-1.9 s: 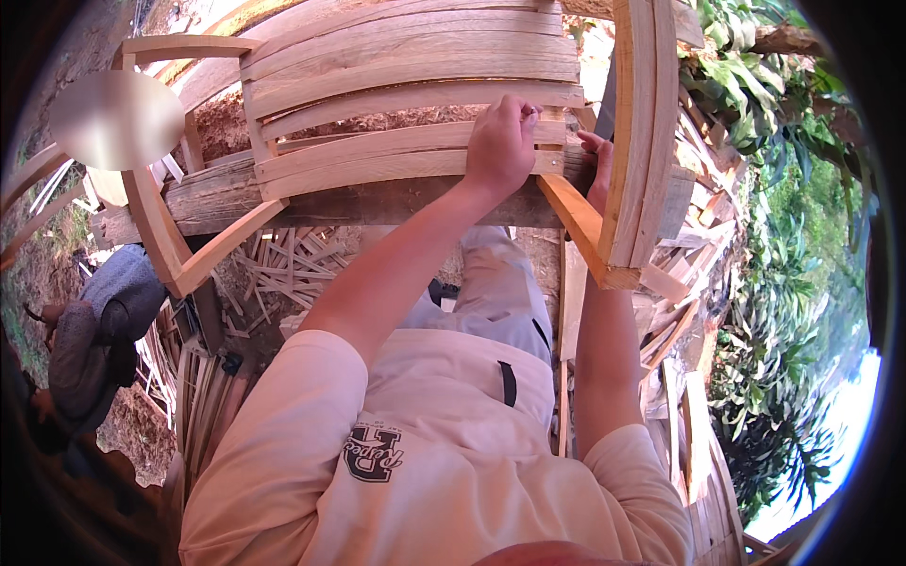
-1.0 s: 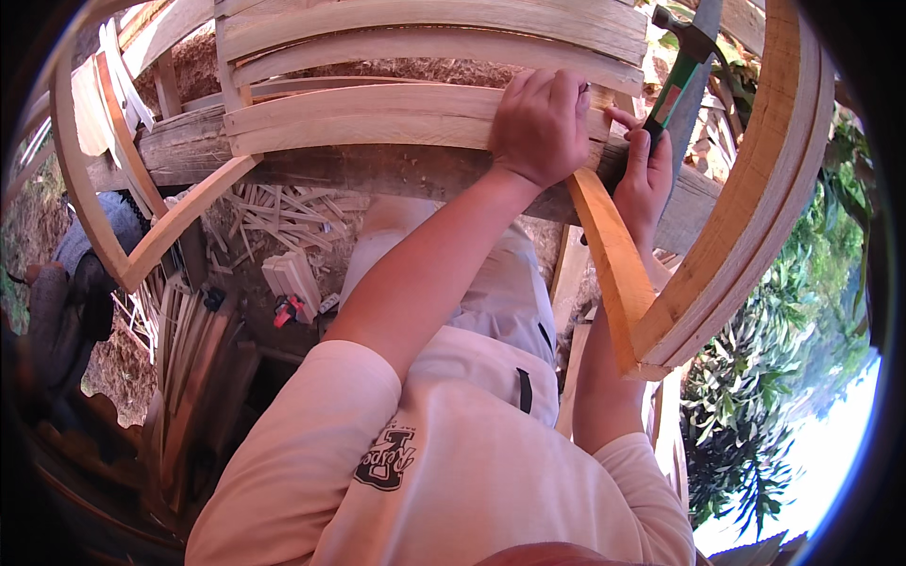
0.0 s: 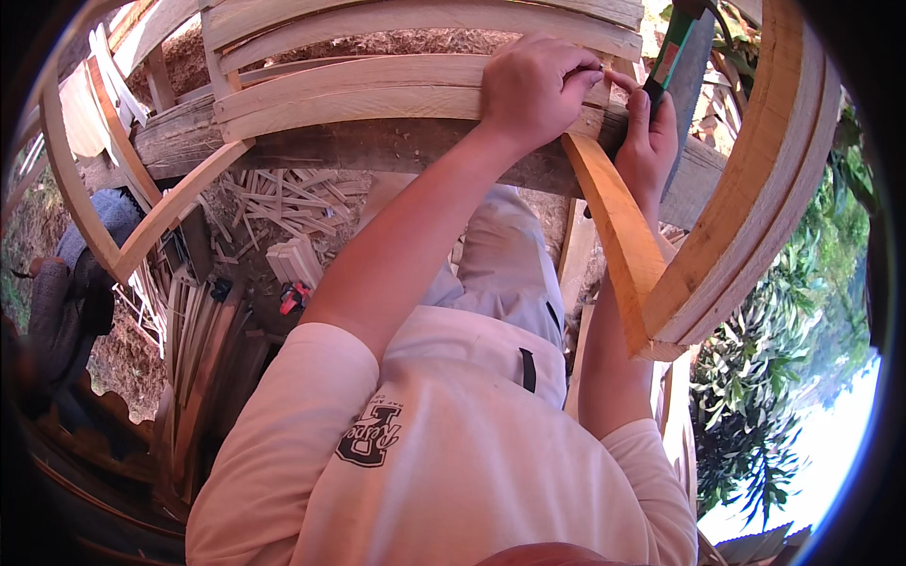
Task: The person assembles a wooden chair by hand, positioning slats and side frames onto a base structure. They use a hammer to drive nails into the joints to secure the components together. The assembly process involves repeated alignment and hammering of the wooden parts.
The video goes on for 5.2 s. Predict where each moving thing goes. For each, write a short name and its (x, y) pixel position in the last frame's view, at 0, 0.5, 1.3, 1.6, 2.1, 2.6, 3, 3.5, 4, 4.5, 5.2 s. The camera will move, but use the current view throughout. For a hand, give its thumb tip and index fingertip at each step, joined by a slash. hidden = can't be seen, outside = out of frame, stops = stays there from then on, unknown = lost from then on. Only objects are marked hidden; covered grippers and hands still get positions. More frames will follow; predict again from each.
green-handled claw hammer: (665, 59) (670, 56) (691, 111) (689, 112) (691, 112) (665, 124) (715, 89) (666, 122) (680, 124) (676, 121) (691, 108)
left hand: (594, 73)/(590, 67) (595, 74)/(591, 65) (595, 81)/(595, 76) (597, 81)/(597, 77) (595, 82)/(595, 77) (594, 82)/(594, 77) (592, 82)/(594, 76) (589, 88)/(592, 73) (544, 129)/(566, 63) (551, 129)/(558, 67) (550, 118)/(558, 69)
right hand: (641, 92)/(624, 81) (641, 91)/(627, 84) (714, 234)/(709, 205) (683, 235)/(689, 212) (673, 241)/(685, 225) (668, 240)/(685, 219) (665, 243)/(683, 217) (662, 242)/(674, 220) (666, 236)/(678, 209) (667, 237)/(675, 218) (685, 216)/(689, 192)

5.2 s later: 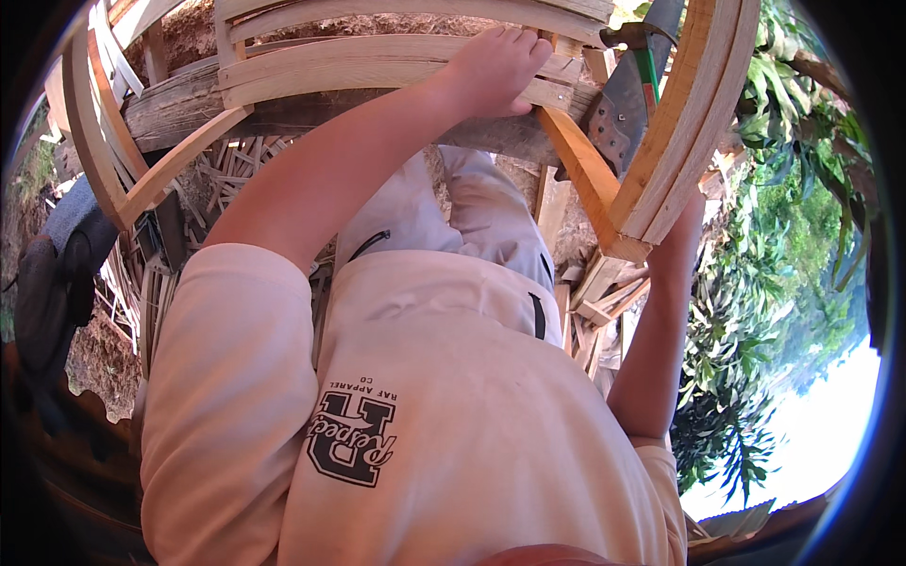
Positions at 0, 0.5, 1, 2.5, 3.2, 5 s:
green-handled claw hammer: (650, 85) (635, 87) (641, 83) (639, 99) (621, 96) (645, 90)
right hand: (645, 173)/(649, 154) (635, 179)/(643, 153) (642, 194)/(654, 168) (621, 198)/(644, 172) (619, 191)/(630, 171) (630, 188)/(625, 171)

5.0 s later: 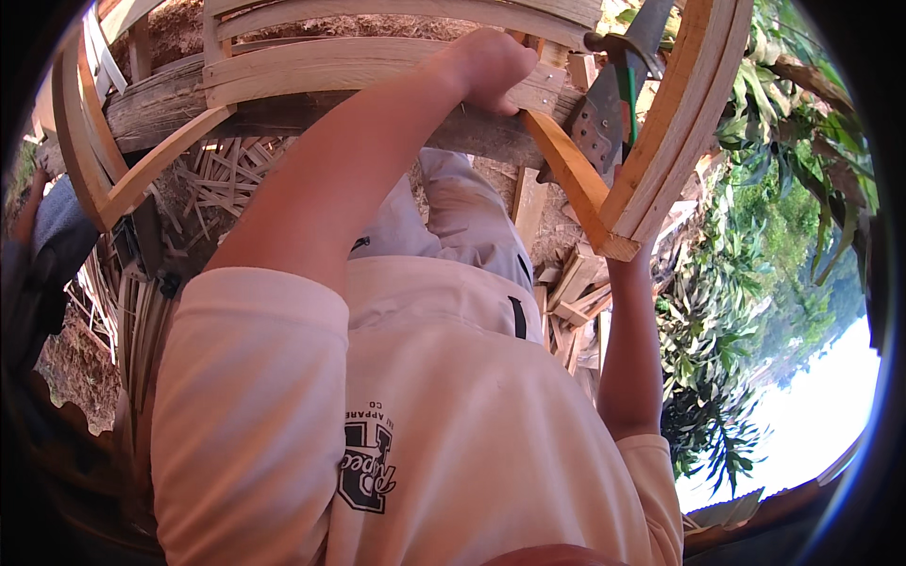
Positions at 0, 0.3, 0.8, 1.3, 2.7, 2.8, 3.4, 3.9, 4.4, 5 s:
green-handled claw hammer: (628, 99) (649, 92) (599, 122) (583, 130) (604, 229) (598, 238) (518, 319) (517, 295) (516, 295) (514, 289)
left hand: (513, 102)/(515, 68) (513, 104)/(514, 68) (513, 107)/(514, 70) (509, 107)/(510, 69) (322, 38)/(330, 17) (336, 25)/(345, 11) (374, 11)/(381, 3) (334, 22)/(345, 9) (362, 26)/(373, 12) (357, 26)/(370, 9)
right hand: (611, 193)/(606, 176) (620, 191)/(614, 171) (598, 197)/(603, 179) (586, 184)/(593, 171) (586, 237)/(576, 239) (579, 249)/(569, 253) (498, 322)/(494, 323) (491, 302)/(488, 303) stops

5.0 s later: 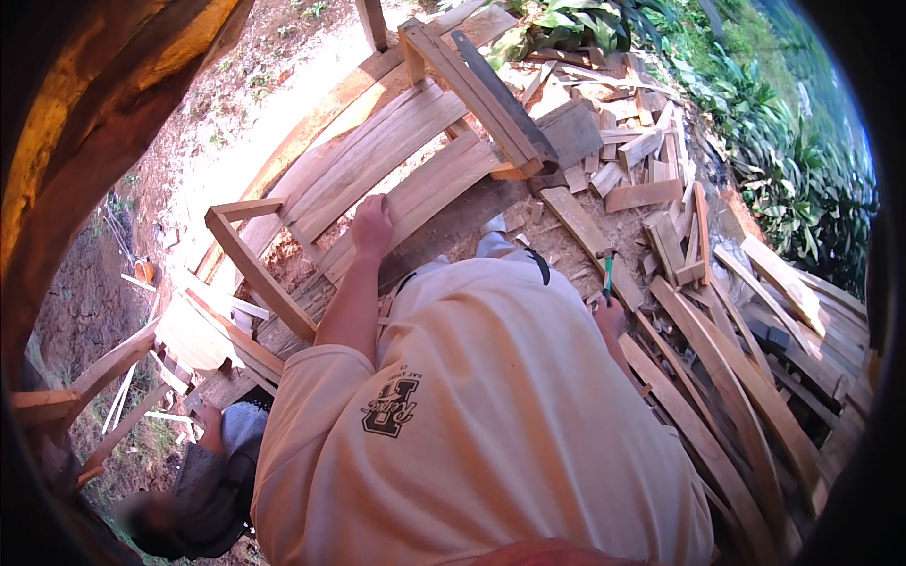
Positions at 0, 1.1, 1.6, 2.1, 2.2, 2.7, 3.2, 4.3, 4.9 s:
green-handled claw hammer: (607, 276) (608, 264) (614, 245) (619, 227) (618, 229) (613, 234) (586, 172) hidden hidden
left hand: (386, 210)/(384, 198) (393, 208)/(388, 196) (397, 207)/(392, 199) (397, 207)/(395, 197) (396, 208)/(395, 198) (396, 210)/(394, 197) (390, 230)/(380, 206) (300, 206)/(289, 221) (298, 211)/(289, 229)
right hand: (602, 297)/(606, 299) (605, 287)/(607, 290) (616, 273)/(620, 278) (621, 261)/(625, 266) (622, 261)/(626, 266) (620, 263)/(622, 266) (595, 197)/(599, 194) (433, 91)/(444, 86) (412, 92)/(426, 87)

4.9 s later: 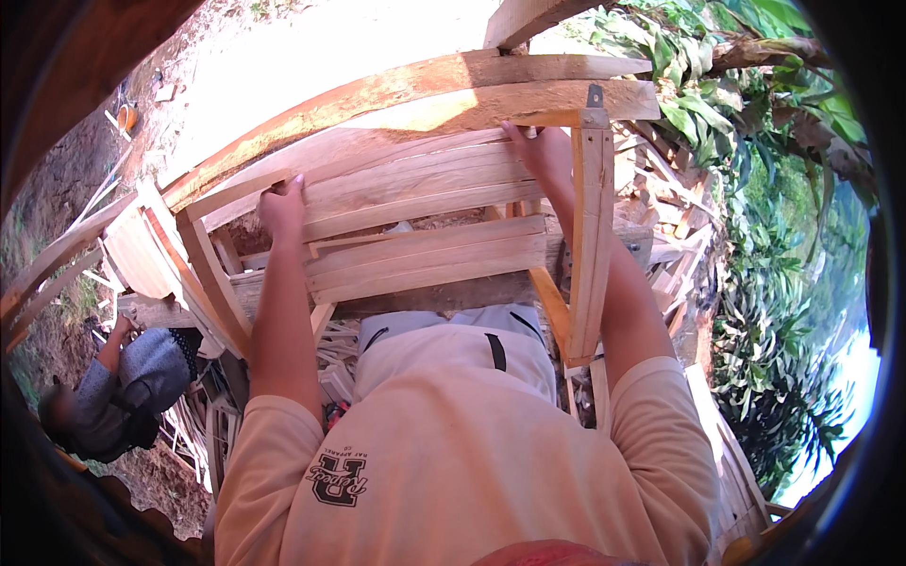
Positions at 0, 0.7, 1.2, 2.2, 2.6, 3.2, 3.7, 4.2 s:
left hand: (300, 179)/(282, 192) (301, 179)/(287, 188) (300, 174)/(280, 186) (302, 162)/(285, 170) (306, 163)/(275, 179) (431, 293)/(426, 285) (394, 362)/(394, 360) (374, 339)/(369, 333)
right hand: (504, 123)/(521, 121) (507, 118)/(519, 118) (554, 160)/(571, 143) (560, 390)/(566, 392) (555, 381)/(559, 379) (610, 353)/(610, 348) (602, 306)/(602, 311) (584, 265)/(593, 261)

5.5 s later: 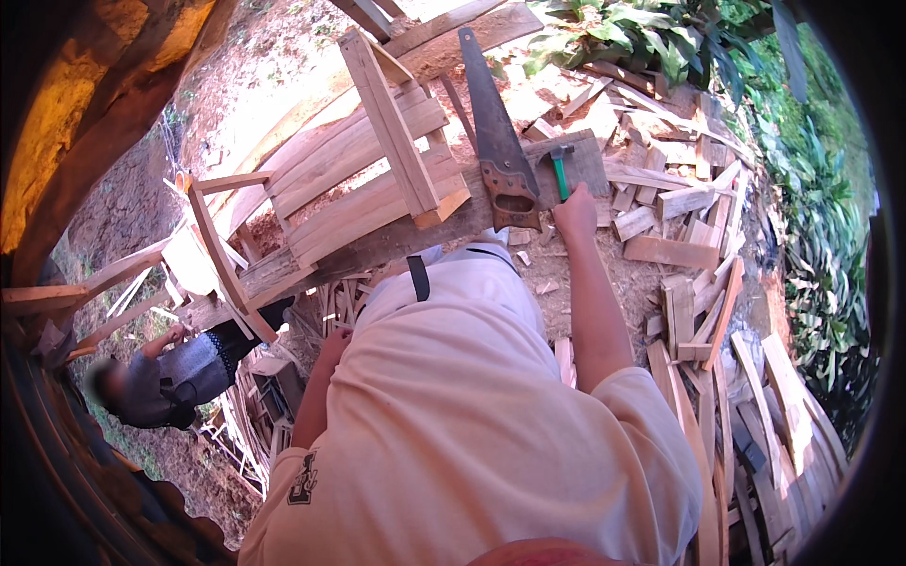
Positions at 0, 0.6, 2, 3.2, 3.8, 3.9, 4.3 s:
green-handled claw hammer: (562, 181) (561, 183) (544, 205) (544, 205) hidden hidden hidden
left hand: (355, 333)/(352, 331) (363, 337)/(361, 336) (231, 270)/(239, 271) (229, 209)/(245, 212) stops
right hand: (568, 204)/(575, 193) (571, 203)/(579, 192) (509, 84)/(524, 92) (445, 91)/(471, 84) (432, 97)/(464, 89) (430, 98)/(463, 91) (428, 104)/(461, 95)

